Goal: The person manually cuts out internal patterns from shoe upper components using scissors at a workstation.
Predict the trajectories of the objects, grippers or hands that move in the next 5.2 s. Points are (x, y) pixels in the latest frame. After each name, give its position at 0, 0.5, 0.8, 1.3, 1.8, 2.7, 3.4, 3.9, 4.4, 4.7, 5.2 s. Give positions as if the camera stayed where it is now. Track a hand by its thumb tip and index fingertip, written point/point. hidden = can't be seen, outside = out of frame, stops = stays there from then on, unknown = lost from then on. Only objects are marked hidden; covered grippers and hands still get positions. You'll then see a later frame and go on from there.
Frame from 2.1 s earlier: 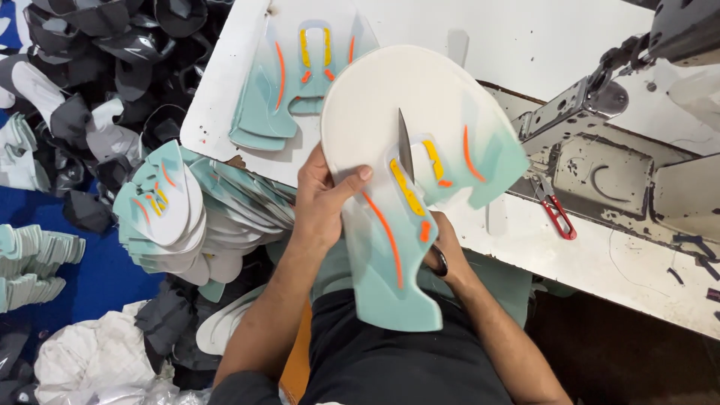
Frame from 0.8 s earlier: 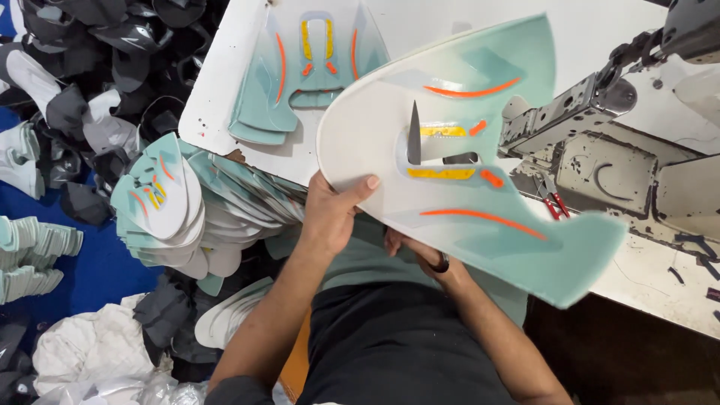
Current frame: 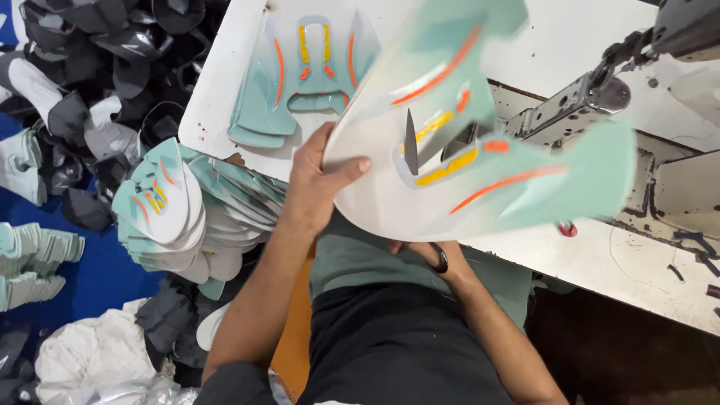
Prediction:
large black-handled scissors: (412, 155) (411, 154) (413, 148) (413, 169) (409, 164) (409, 158) (424, 170) (421, 172) (389, 217) (390, 215) (444, 174)
mint and white shoe upper: (436, 146) (425, 138) (421, 129) (436, 150) (416, 144) (411, 148) (426, 187) (406, 205) (394, 247) (264, 173) (165, 198)
left hand: (373, 164)/(367, 129) (380, 163)/(371, 131) (378, 167)/(371, 141) (388, 158)/(372, 116) (369, 164)/(354, 132) (372, 167)/(362, 146) (378, 173)/(378, 157) (370, 179)/(370, 159) (354, 223)/(354, 198) (215, 184)/(190, 163) (160, 165)/(112, 166)
right hand: (399, 234)/(396, 241) (415, 237)/(410, 225) (408, 239)/(403, 242) (421, 250)/(413, 231) (409, 235)/(410, 207) (430, 231)/(423, 211) (426, 248)/(416, 232) (405, 286)/(393, 272) (410, 254)/(396, 241) (384, 243)/(392, 254) (427, 191)/(425, 208)

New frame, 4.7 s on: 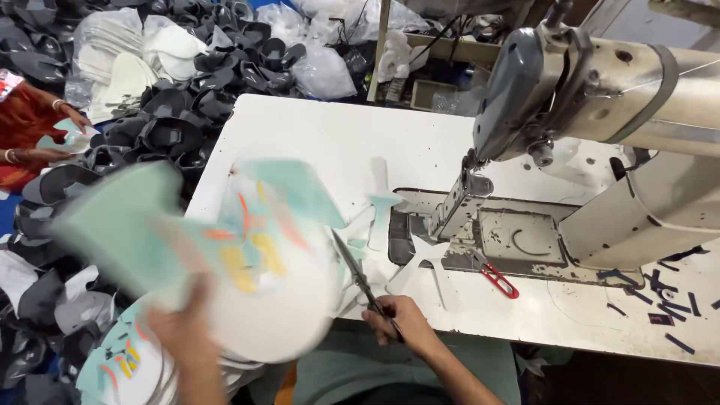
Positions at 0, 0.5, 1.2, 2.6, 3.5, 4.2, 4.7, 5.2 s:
large black-handled scissors: (366, 288) (403, 243) (400, 251) (422, 251) (392, 264) (447, 272) (446, 252) (393, 259)
mint and white shoe upper: (242, 259) (161, 308) stops
mint and white shoe upper with a dark smudge: (248, 202) (248, 202) (299, 169) (317, 162) (309, 166) (299, 169) (315, 173) (310, 162)
left hand: (205, 282)/(184, 268) (155, 280)/(111, 288) (281, 185)/(234, 178) (284, 231)/(269, 211) (286, 229)/(275, 210) (270, 232)/(261, 209) (281, 230)/(275, 214) (294, 225)/(276, 205)
right hand: (364, 315)/(375, 326) (391, 260)/(394, 275) (391, 269)/(396, 284) (404, 267)/(399, 271) (382, 293)/(381, 289) (404, 285)/(404, 279) (411, 274)/(406, 267) (389, 284)/(389, 297)

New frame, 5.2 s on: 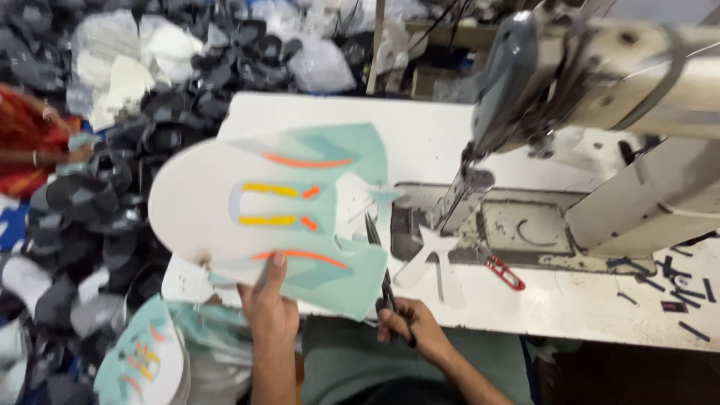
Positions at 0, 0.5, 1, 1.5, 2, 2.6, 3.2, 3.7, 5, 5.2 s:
large black-handled scissors: (386, 283) (375, 269) (377, 260) (388, 269) (384, 283) (383, 289) (378, 285) (364, 289) stops
mint and white shoe upper with a dark smudge: (271, 207) (304, 207) (317, 211) (326, 219) (335, 228) (342, 236) (342, 238) (344, 242) (343, 261) (334, 260)
left hand: (278, 259)/(260, 239) (304, 256)/(291, 238) (319, 256)/(314, 242) (324, 263)/(320, 247) (319, 265)/(319, 251) (315, 265)/(315, 252) (317, 264)/(313, 246) (306, 250)/(288, 229) (308, 255)/(296, 232) (295, 255)/(281, 234)
right hand: (384, 311)/(385, 324) (386, 337)/(367, 329) (378, 327)/(375, 326) (395, 322)/(396, 313) (389, 317)/(386, 313) (398, 326)/(407, 334) (386, 323)/(398, 330) (372, 327)/(368, 337) (365, 320)/(364, 320) (365, 324)/(364, 327)

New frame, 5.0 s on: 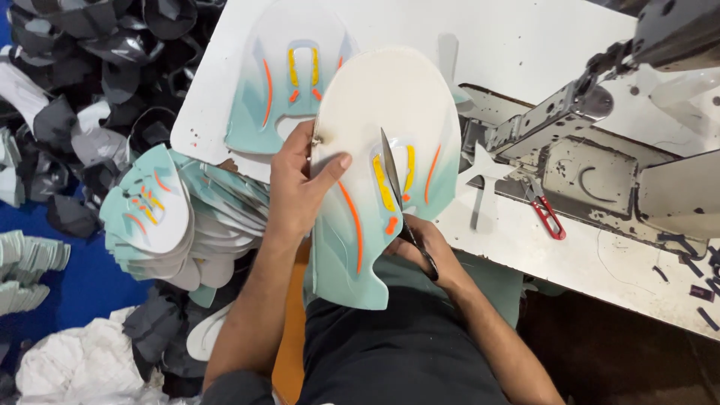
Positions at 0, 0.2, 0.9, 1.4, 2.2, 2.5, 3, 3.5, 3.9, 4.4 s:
large black-handled scissors: (398, 202) (394, 206) (390, 198) (386, 186) (381, 150) (385, 147) (395, 153) (397, 159) (397, 165) (403, 150)
mint and white shoe upper with a dark smudge: (390, 175) (379, 171) (382, 180) (388, 183) (398, 172) (410, 158) (424, 158) (428, 159) (425, 155) (402, 131)
left hand: (350, 157)/(340, 125) (336, 153)/(322, 122) (336, 162)/(320, 130) (338, 175)/(324, 145) (332, 175)/(321, 147) (340, 185)/(332, 158) (345, 183)/(332, 152) (346, 184)/(331, 143) (357, 185)/(343, 154) (370, 186)/(364, 160)

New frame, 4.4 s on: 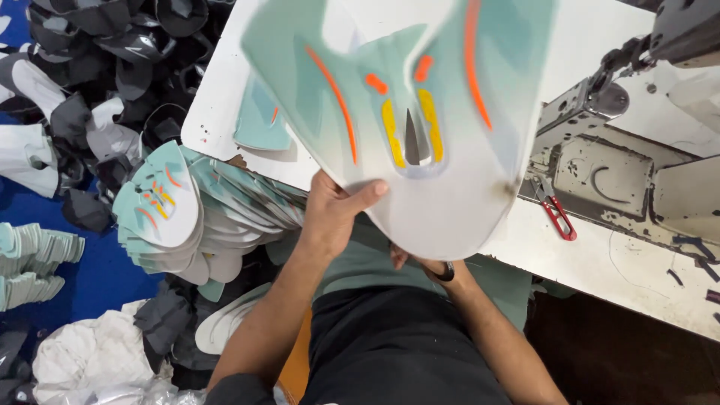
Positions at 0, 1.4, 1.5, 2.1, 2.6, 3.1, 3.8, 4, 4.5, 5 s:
large black-handled scissors: (413, 149) (424, 180) (424, 180) (415, 173) (415, 175) (405, 187) (414, 188) (426, 185) (430, 178) (409, 187)
mint and white shoe upper with a dark smudge: (412, 129) (429, 188) (428, 188) (403, 205) (404, 209) (184, 108) (157, 190) stops
mint and white shoe upper: (261, 113) (261, 113) (261, 113) (261, 113) (261, 113) (261, 113) (317, 60) (322, 59) (235, 59) (351, 110)
left hand: (378, 184)/(373, 158) (381, 185)/(381, 166) (380, 183)/(381, 168) (361, 177)/(361, 160) (369, 182)/(371, 163) (131, 128)/(83, 107) (303, 83)/(251, 58) (301, 79)/(251, 60) (264, 130)/(233, 107) (343, 176)/(334, 152)
right hand: (400, 240)/(396, 241) (438, 221)/(422, 203) (436, 221)/(422, 204) (435, 237)/(430, 219) (423, 229)/(423, 207) (399, 222)/(404, 236) (404, 219)/(407, 235) (412, 215)/(412, 232) (416, 199)/(406, 215) (401, 265)/(380, 242)

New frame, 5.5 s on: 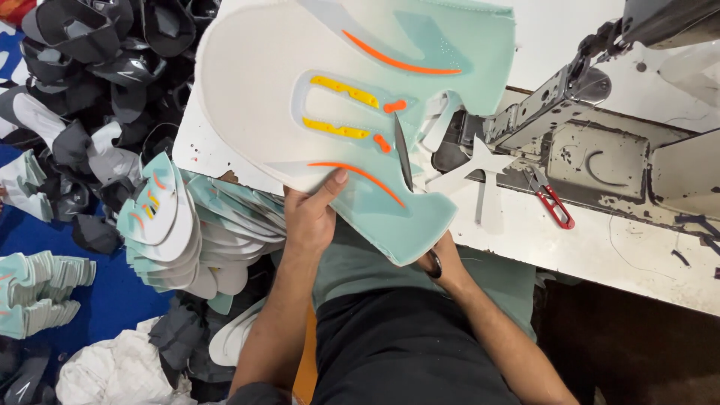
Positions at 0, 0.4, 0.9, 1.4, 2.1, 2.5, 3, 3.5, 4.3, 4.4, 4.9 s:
large black-handled scissors: (406, 174) (415, 197) (413, 201) (409, 204) (398, 206) (403, 199) (405, 198) (396, 177) (380, 144) (379, 139) (386, 153)
mint and white shoe upper: (342, 113) (364, 120) (381, 131) (382, 136) (382, 149) (392, 155) (393, 165) (396, 181) (399, 154) (403, 139) (409, 153)
left hand: (343, 176)/(337, 156) (341, 174)/(342, 153) (342, 162)/(330, 141) (338, 157)/(329, 135) (328, 142)/(313, 118) (340, 153)/(326, 131) (339, 153)/(335, 145) (346, 161)/(336, 136) (336, 178)/(322, 151) (346, 186)/(336, 163) (343, 183)/(332, 152)
right hand: (411, 243)/(406, 225) (413, 224)/(416, 238) (412, 241)/(405, 236) (412, 241)/(416, 246) (401, 250)/(385, 246) (399, 240)/(403, 251) (398, 236)/(404, 247) (395, 238)/(390, 223) (382, 235)/(378, 231) (383, 233)/(378, 233) (388, 235)/(387, 239)

